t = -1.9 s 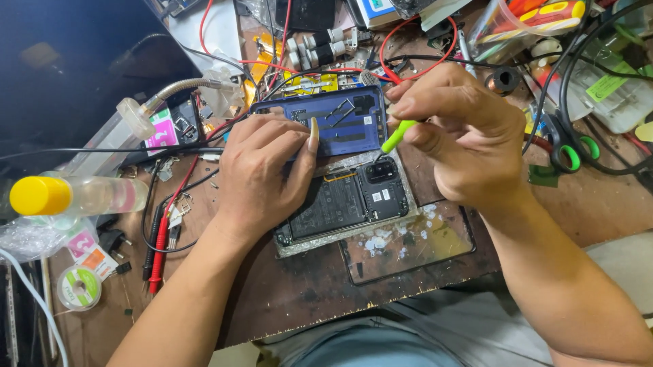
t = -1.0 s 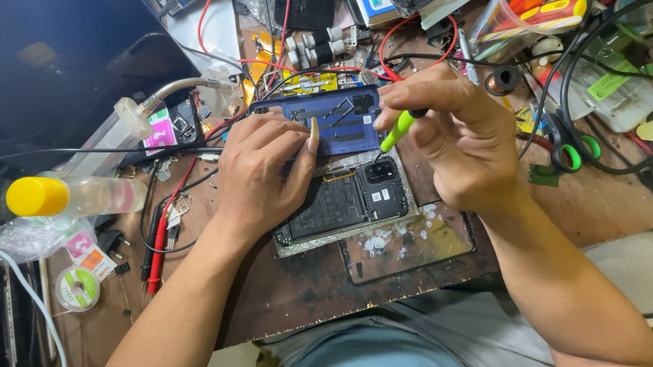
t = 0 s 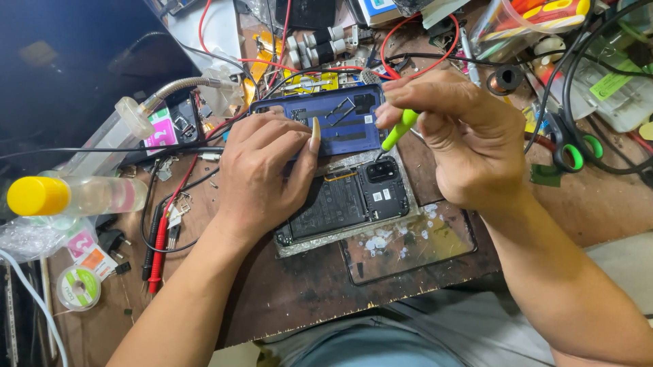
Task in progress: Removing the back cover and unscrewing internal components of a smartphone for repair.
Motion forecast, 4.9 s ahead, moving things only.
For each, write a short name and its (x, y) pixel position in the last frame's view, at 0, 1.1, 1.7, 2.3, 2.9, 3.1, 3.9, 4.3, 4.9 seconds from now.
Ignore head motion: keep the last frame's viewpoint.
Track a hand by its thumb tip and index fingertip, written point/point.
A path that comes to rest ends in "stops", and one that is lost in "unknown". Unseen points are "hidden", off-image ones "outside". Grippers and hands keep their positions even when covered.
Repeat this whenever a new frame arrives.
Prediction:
lime green precision screwdriver: (400, 129) (399, 126) (398, 127) (400, 129) (403, 126) (400, 132) (413, 113) (421, 96) (408, 100)
left hand: (315, 134)/(310, 151) (315, 136)/(310, 152) (315, 137)/(310, 152) (315, 136)/(310, 152) (315, 137)/(310, 152) (316, 135)/(309, 152) (315, 138)/(312, 152) (328, 158)/(332, 143) (338, 165)/(346, 132)
right hand: (422, 115)/(398, 102) (430, 111)/(403, 75) (419, 111)/(404, 79) (409, 131)/(407, 90) (432, 106)/(412, 72) (405, 136)/(410, 99) (406, 113)/(428, 53) (425, 81)/(469, 42) (404, 91)/(452, 67)

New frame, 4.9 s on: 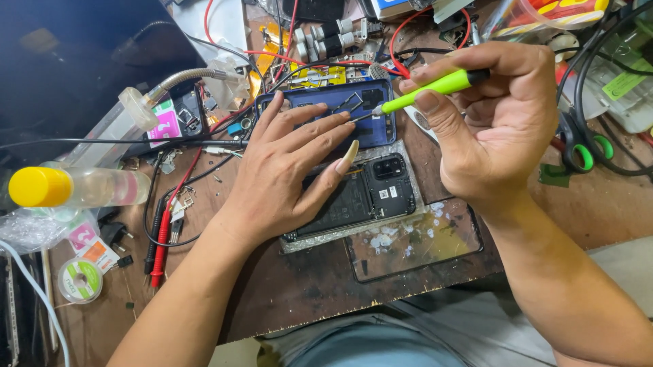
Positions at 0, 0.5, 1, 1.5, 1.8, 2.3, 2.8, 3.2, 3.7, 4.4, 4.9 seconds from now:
lime green precision screwdriver: (420, 95) (423, 114) (409, 126) (405, 127) (387, 143) (366, 135) (372, 134) (379, 133) (382, 137) (382, 132) (380, 125)
left hand: (346, 161)/(354, 127) (325, 139)/(339, 127) (322, 127)/(324, 133) (324, 130)/(326, 136) (326, 133)/(329, 137) (327, 131)/(327, 134) (325, 134)/(326, 135) (326, 135)/(327, 136) (324, 134)/(327, 137) (326, 133)/(329, 133) (327, 133)/(329, 132)
right hand: (416, 86)/(467, 62) (420, 97)/(457, 62) (402, 116)/(432, 80) (398, 116)/(420, 83) (365, 159)/(377, 129) (349, 150)/(372, 129) (373, 122)/(360, 104) (370, 149)/(360, 110) (379, 123)/(366, 105) (382, 123)/(372, 98) (387, 103)/(369, 78)

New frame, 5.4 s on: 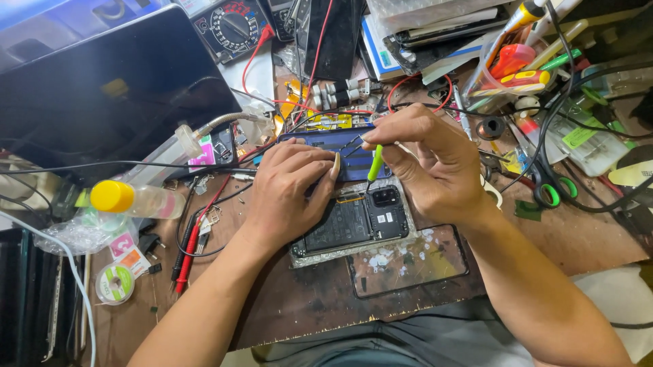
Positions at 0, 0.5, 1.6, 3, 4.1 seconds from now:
lime green precision screwdriver: (377, 163) (376, 170) (376, 164) (380, 161) (395, 143)
right hand: (382, 148)/(374, 138) (376, 175)/(369, 159) (378, 152)/(367, 135) (387, 146)/(367, 128) (386, 143)/(399, 97)

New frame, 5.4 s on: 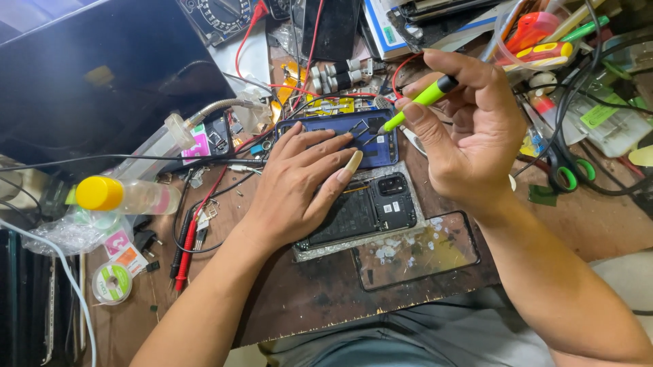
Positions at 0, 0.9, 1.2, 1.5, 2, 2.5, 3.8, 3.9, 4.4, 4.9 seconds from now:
lime green precision screwdriver: (408, 110) (458, 149) (447, 157) (540, 101) (489, 211) (481, 164) (433, 177) (432, 177) (431, 172) (421, 171)
right hand: (403, 101)/(432, 59) (461, 143)/(508, 126) (447, 155)/(465, 130) (555, 76)/(629, 32) (501, 206)/(550, 189) (493, 156)/(533, 137) (431, 193)/(468, 162) (425, 180)/(459, 161) (453, 165)/(460, 149) (433, 156)/(414, 156)

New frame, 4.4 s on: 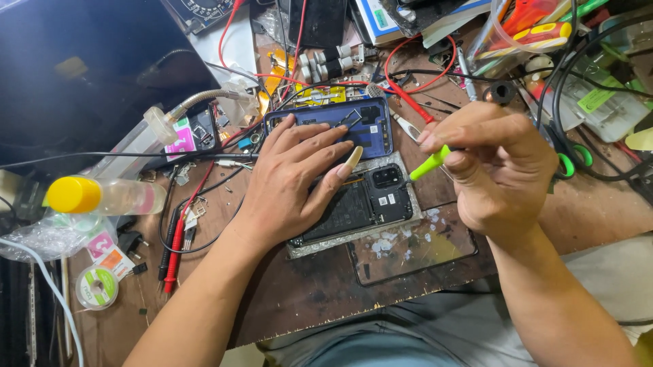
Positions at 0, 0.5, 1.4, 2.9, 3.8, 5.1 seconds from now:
lime green precision screwdriver: (428, 165) (417, 165) (431, 165) (426, 159) (422, 150) (426, 158)
left hand: (344, 168)/(352, 149) (344, 171)/(354, 149) (340, 161)/(350, 149) (284, 128)/(305, 155) (296, 131)/(311, 158) (302, 134)/(314, 164)
right hand: (451, 158)/(458, 141) (430, 148)/(410, 149) (452, 169)/(447, 136) (439, 146)/(434, 120) (427, 136)/(420, 106) (422, 169)/(427, 127)

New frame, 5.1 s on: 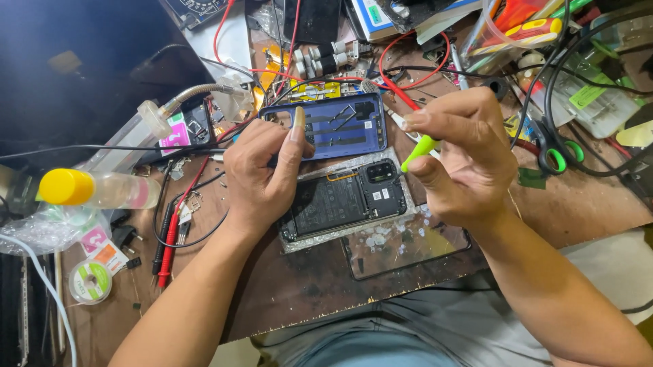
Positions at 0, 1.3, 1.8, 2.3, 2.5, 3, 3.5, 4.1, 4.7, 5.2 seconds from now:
lime green precision screwdriver: (418, 151) (417, 147) (441, 134) (435, 138) (433, 138) (430, 138) (426, 146) (429, 143) (419, 141) (421, 142)
left hand: (297, 129)/(309, 159) (302, 130)/(310, 161) (301, 133)/(310, 163) (312, 136)/(310, 163) stops
right hand: (415, 162)/(420, 121) (436, 134)/(426, 102) (448, 121)/(473, 78) (440, 120)/(457, 93) (438, 124)/(454, 94) (432, 123)/(447, 98) (407, 146)/(437, 122) (400, 143)/(446, 112) (429, 133)/(430, 108) (426, 160)/(427, 117)

